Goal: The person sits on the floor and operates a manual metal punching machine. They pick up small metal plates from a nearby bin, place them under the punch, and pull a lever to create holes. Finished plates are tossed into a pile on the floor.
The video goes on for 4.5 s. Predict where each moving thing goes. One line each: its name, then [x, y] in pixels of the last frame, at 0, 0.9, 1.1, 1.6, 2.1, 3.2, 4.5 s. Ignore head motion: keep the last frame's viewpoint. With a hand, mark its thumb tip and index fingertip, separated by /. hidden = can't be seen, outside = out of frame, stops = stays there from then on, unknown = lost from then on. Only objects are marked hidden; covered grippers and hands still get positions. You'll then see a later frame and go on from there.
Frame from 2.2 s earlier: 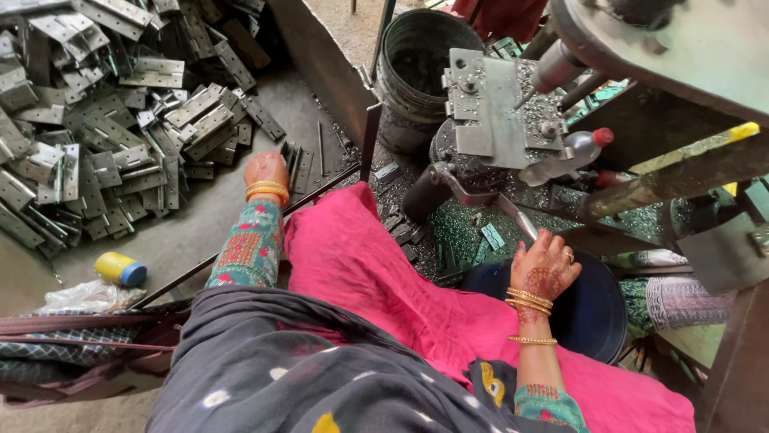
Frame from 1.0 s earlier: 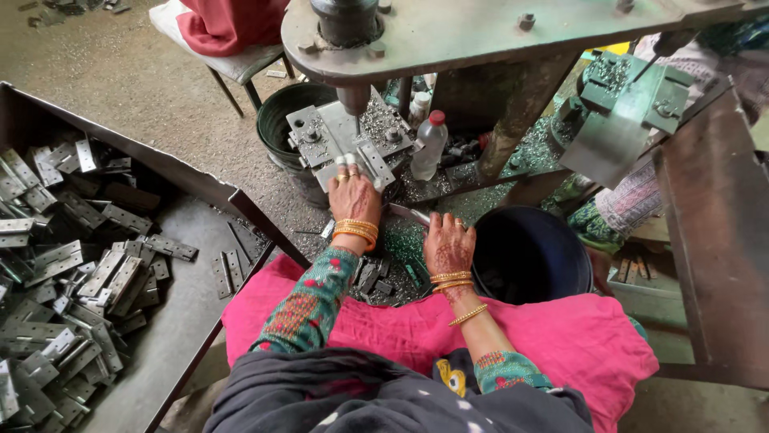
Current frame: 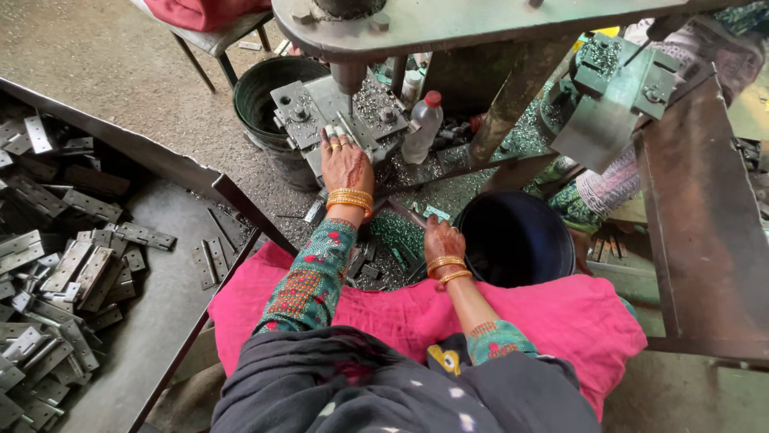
steel hinge plate: [346, 131] [347, 126] [342, 123] [334, 108] [348, 138] [379, 132] [346, 132]
left hand: [356, 153]/[347, 144] [351, 146]/[344, 138] [344, 149]/[341, 145] [340, 141]/[336, 133] [356, 170]/[347, 153] [352, 149]/[352, 137] [358, 154]/[348, 144]

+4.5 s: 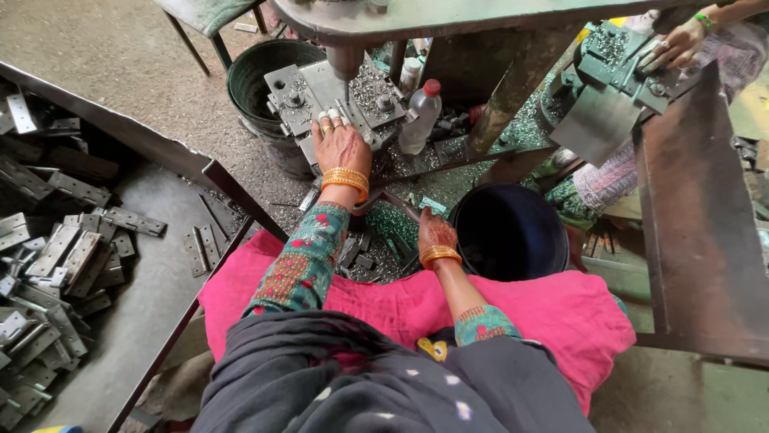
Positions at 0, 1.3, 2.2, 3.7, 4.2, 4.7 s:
steel hinge plate: [344, 119] [342, 127] [339, 107] [325, 100] stops
left hand: [356, 142]/[346, 131] [350, 153]/[346, 142] [350, 150]/[348, 135] [228, 211]/[226, 208] [214, 247]/[189, 242] [204, 265]/[188, 249]

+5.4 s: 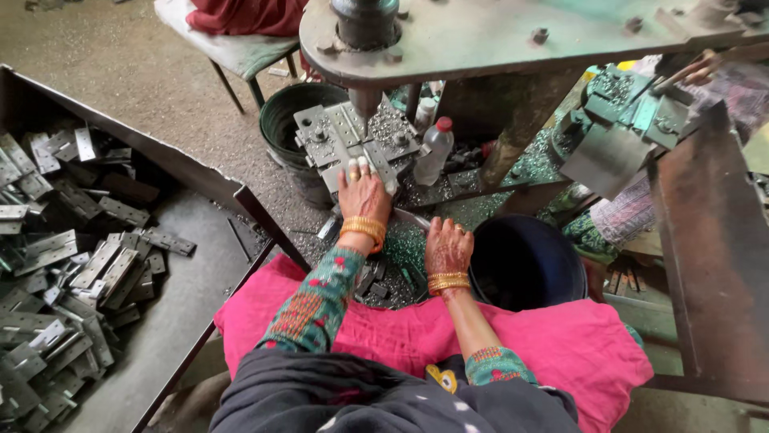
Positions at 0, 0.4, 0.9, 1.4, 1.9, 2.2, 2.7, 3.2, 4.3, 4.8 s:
steel hinge plate: [347, 124] [347, 124] [347, 124] [347, 124] [340, 109] [340, 116] [335, 100] hidden hidden hidden
steel hinge plate: [374, 165] [369, 158] [359, 152] [362, 148] [356, 142] [353, 147] [352, 132] [347, 125] [381, 142] [377, 150]
left hand: [378, 185]/[371, 177] [377, 176]/[368, 166] [369, 170]/[365, 163] [371, 167]/[360, 154] [370, 167]/[361, 155] [368, 164]/[362, 156] [360, 154]/[358, 147] [353, 150]/[349, 141] [387, 151]/[384, 151] [379, 179]/[367, 165]
right hand: [437, 229]/[439, 225] [437, 229]/[439, 223] [434, 228]/[438, 224] [437, 232]/[439, 227] [436, 251]/[436, 242] [439, 245]/[442, 238] [442, 239]/[444, 236] [438, 239]/[440, 234] [439, 226]/[441, 225] [437, 226]/[439, 222]

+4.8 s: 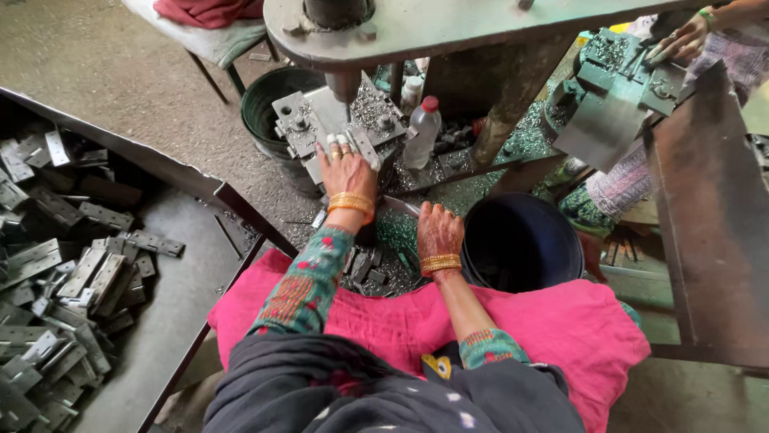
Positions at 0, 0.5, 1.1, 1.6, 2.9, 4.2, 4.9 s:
steel hinge plate: [357, 144] [341, 136] [340, 131] [332, 118] hidden [325, 116] [325, 116]
steel hinge plate: [155, 244] [155, 244] [155, 244] [155, 244] [173, 239] [217, 272] [215, 260]
bunch of steel hinge plates: [93, 274] [93, 274] [93, 274] [93, 274] [93, 274] [69, 271] [139, 276]
left hand: [364, 173]/[351, 159] [356, 156]/[345, 145] [347, 151]/[343, 147] [341, 151]/[337, 142] [194, 263]/[190, 252] [95, 246]/[88, 247] [215, 265]/[206, 255]
right hand: [427, 217]/[429, 213] [429, 242]/[430, 228] [428, 236]/[430, 224] [426, 233]/[428, 225] [494, 240]/[489, 229] [398, 283]/[396, 280] [428, 257]/[426, 254]

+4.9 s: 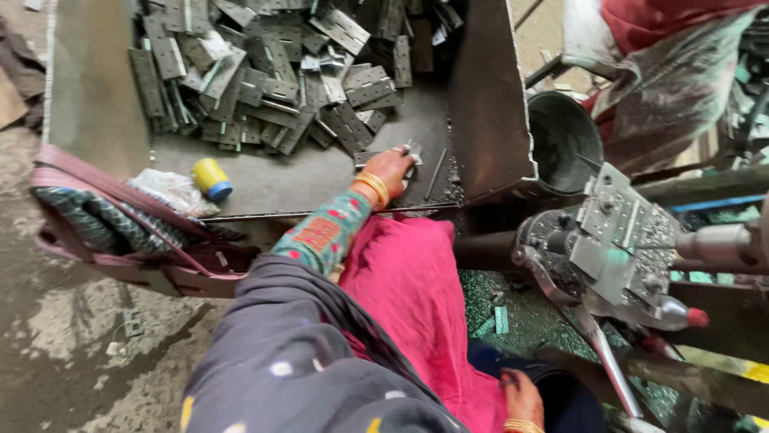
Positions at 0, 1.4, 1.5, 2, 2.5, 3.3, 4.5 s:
bent metal press lever: [583, 322] [595, 322] [595, 327] [586, 326] [592, 340] [575, 337] [535, 327]
steel hinge plate: [628, 225] [628, 225] [628, 225] [628, 225] [628, 225] [628, 225] [640, 211]
steel hinge plate: [401, 168] [400, 184] [401, 183] [464, 203] [586, 264] [598, 246] [602, 228]
left hand: [406, 177]/[410, 164] [393, 176]/[394, 175] [389, 175]/[390, 173] [455, 202]/[469, 193] [576, 291]/[578, 276] [597, 272]/[595, 254] [594, 252]/[595, 241]
right hand: [511, 367]/[508, 361] [628, 365]/[640, 377] [623, 370]/[634, 380] [591, 365]/[600, 372] [595, 371]/[601, 371] [574, 375]/[580, 371] [530, 366]/[537, 364]

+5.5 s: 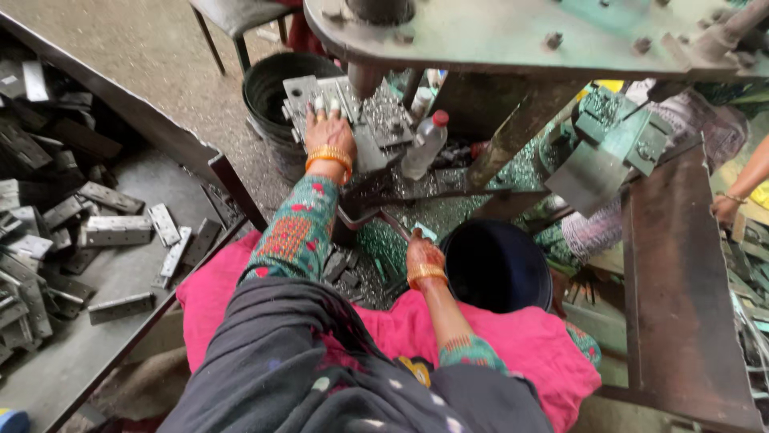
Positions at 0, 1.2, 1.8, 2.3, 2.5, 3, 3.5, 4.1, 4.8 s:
bent metal press lever: [389, 219] [392, 216] [392, 221] [389, 221] [389, 224] [389, 222] [392, 221] [387, 214] [381, 204]
steel hinge plate: [340, 99] [361, 152] [351, 135] [354, 140] [347, 124] [346, 115] [349, 114] [344, 96] [341, 109]
left hand: [341, 135]/[342, 124] [364, 165]/[351, 146] [360, 157]/[352, 144] [358, 160]/[354, 154] [357, 154]/[352, 144] [350, 138]/[346, 133] [354, 149]/[350, 139] [353, 138]/[348, 114] [184, 252]/[175, 249]
right hand: [417, 246]/[421, 231] [418, 225]/[419, 224] [417, 237]/[420, 231] [416, 241]/[420, 235] [412, 244]/[418, 234] [413, 238]/[415, 226] [411, 241]/[415, 232] [410, 240]/[415, 239] [408, 235]/[413, 210]

